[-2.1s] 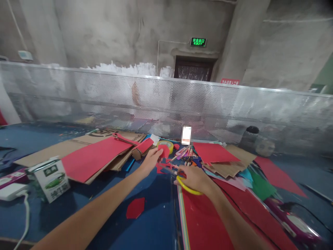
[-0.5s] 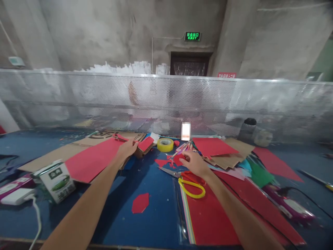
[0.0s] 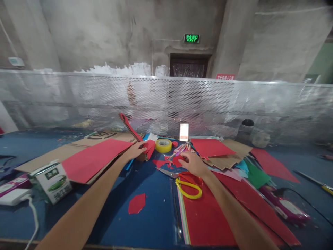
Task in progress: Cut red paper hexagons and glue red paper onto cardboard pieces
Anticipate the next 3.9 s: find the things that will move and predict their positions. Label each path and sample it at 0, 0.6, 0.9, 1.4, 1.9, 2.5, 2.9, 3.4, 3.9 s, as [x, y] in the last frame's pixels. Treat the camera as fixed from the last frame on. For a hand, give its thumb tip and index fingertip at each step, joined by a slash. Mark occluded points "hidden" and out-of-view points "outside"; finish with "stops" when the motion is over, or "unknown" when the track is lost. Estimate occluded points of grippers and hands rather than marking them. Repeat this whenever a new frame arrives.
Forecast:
red-covered cardboard hammer: [146, 149] [156, 148] [166, 158] stops
left hand: [147, 148]/[147, 143] [152, 144]/[153, 140] [164, 154]/[165, 147] [165, 155]/[165, 154] stops
right hand: [180, 160]/[185, 164] [176, 160]/[178, 160] [175, 162]/[177, 159] [175, 162]/[178, 159] [176, 158]/[178, 152] stops

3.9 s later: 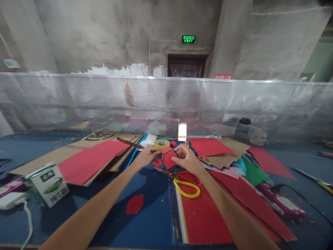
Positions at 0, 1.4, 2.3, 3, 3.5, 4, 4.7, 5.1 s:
scissors with yellow and red handles: [182, 182] [182, 182] [182, 182] [182, 182] [181, 182] [180, 183] [180, 158] [175, 160]
red paper hexagon: [170, 160] [177, 149] [172, 159] [169, 158] [159, 151] [154, 146] [148, 144] [153, 144]
red-covered cardboard hammer: [163, 156] [153, 147] [145, 148] [138, 145] stops
left hand: [162, 153]/[162, 154] [150, 140]/[149, 140] [141, 147]/[135, 140] [172, 161]/[170, 162] [162, 151]/[161, 154] [159, 148]/[157, 148] [154, 143]/[151, 143] [158, 144]/[154, 145]
right hand: [171, 158]/[175, 153] [179, 149]/[184, 154] [173, 158]/[178, 159] [174, 154]/[177, 156] [180, 182]/[178, 174] [184, 188]/[180, 178] [174, 160]/[175, 157] [172, 159]/[171, 160]

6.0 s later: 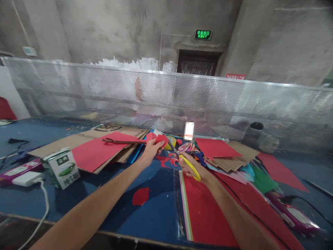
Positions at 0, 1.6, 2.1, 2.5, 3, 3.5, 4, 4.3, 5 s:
scissors with yellow and red handles: [184, 160] hidden [182, 161] [173, 168] [158, 186] stops
red paper hexagon: [162, 142] [161, 142] [161, 142] [163, 143] [166, 152] [166, 150] [156, 157] [162, 155] [177, 157]
left hand: [166, 142]/[163, 145] [166, 141]/[163, 146] [166, 141]/[163, 145] [167, 142]/[164, 147] [168, 153]/[166, 154] [166, 151]/[165, 152] [155, 156]/[156, 157] [160, 153]/[161, 154] [177, 157]/[172, 158]

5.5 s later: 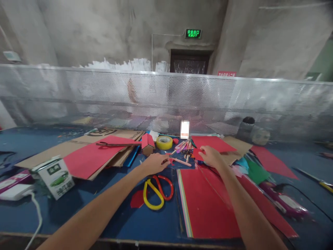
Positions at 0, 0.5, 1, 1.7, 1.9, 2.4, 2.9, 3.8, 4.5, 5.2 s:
red paper hexagon: [198, 154] [203, 154] [196, 155] [183, 156] [184, 150] hidden hidden hidden hidden hidden
red paper sheet with notched edge: [213, 144] [214, 145] [201, 145] [171, 145] [168, 142] [171, 142] [170, 144] [181, 140] [173, 150] [174, 147]
left hand: [169, 162]/[168, 164] [168, 161]/[166, 163] [172, 156]/[172, 162] [165, 148]/[165, 140] [159, 143]/[158, 135] [158, 140]/[157, 131] [158, 138]/[152, 127] [164, 147]/[168, 144] [175, 156]/[174, 148] [174, 156]/[171, 150]
right hand: [199, 152]/[199, 153] [205, 152]/[204, 154] [198, 143]/[197, 145] [182, 157]/[182, 160] [185, 149]/[185, 152] [187, 145]/[187, 145] [186, 150]/[186, 138] [189, 144]/[190, 133] [181, 150]/[179, 142] [183, 149]/[183, 141]

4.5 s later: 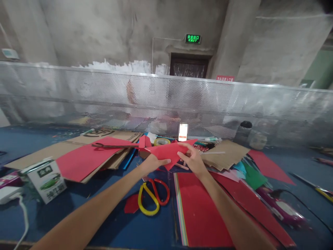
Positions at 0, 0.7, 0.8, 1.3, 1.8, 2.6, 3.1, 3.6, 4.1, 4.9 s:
scissors with yellow and red handles: [151, 192] [151, 192] [151, 192] [151, 192] [151, 192] [151, 192] [153, 184] stops
red paper sheet with notched edge: [170, 153] [171, 150] [172, 150] [172, 150] [184, 148] [176, 157] stops
left hand: [172, 159]/[171, 150] [171, 159]/[169, 153] [172, 160]/[168, 154] [171, 154]/[169, 151] [167, 158]/[167, 153] [160, 166]/[157, 167] [164, 193]/[164, 184] unknown
right hand: [178, 153]/[177, 144] [180, 152]/[180, 144] [180, 152]/[181, 143] [180, 150]/[182, 143] [207, 137]/[208, 127] [168, 175]/[163, 178] [169, 175]/[162, 176] stops

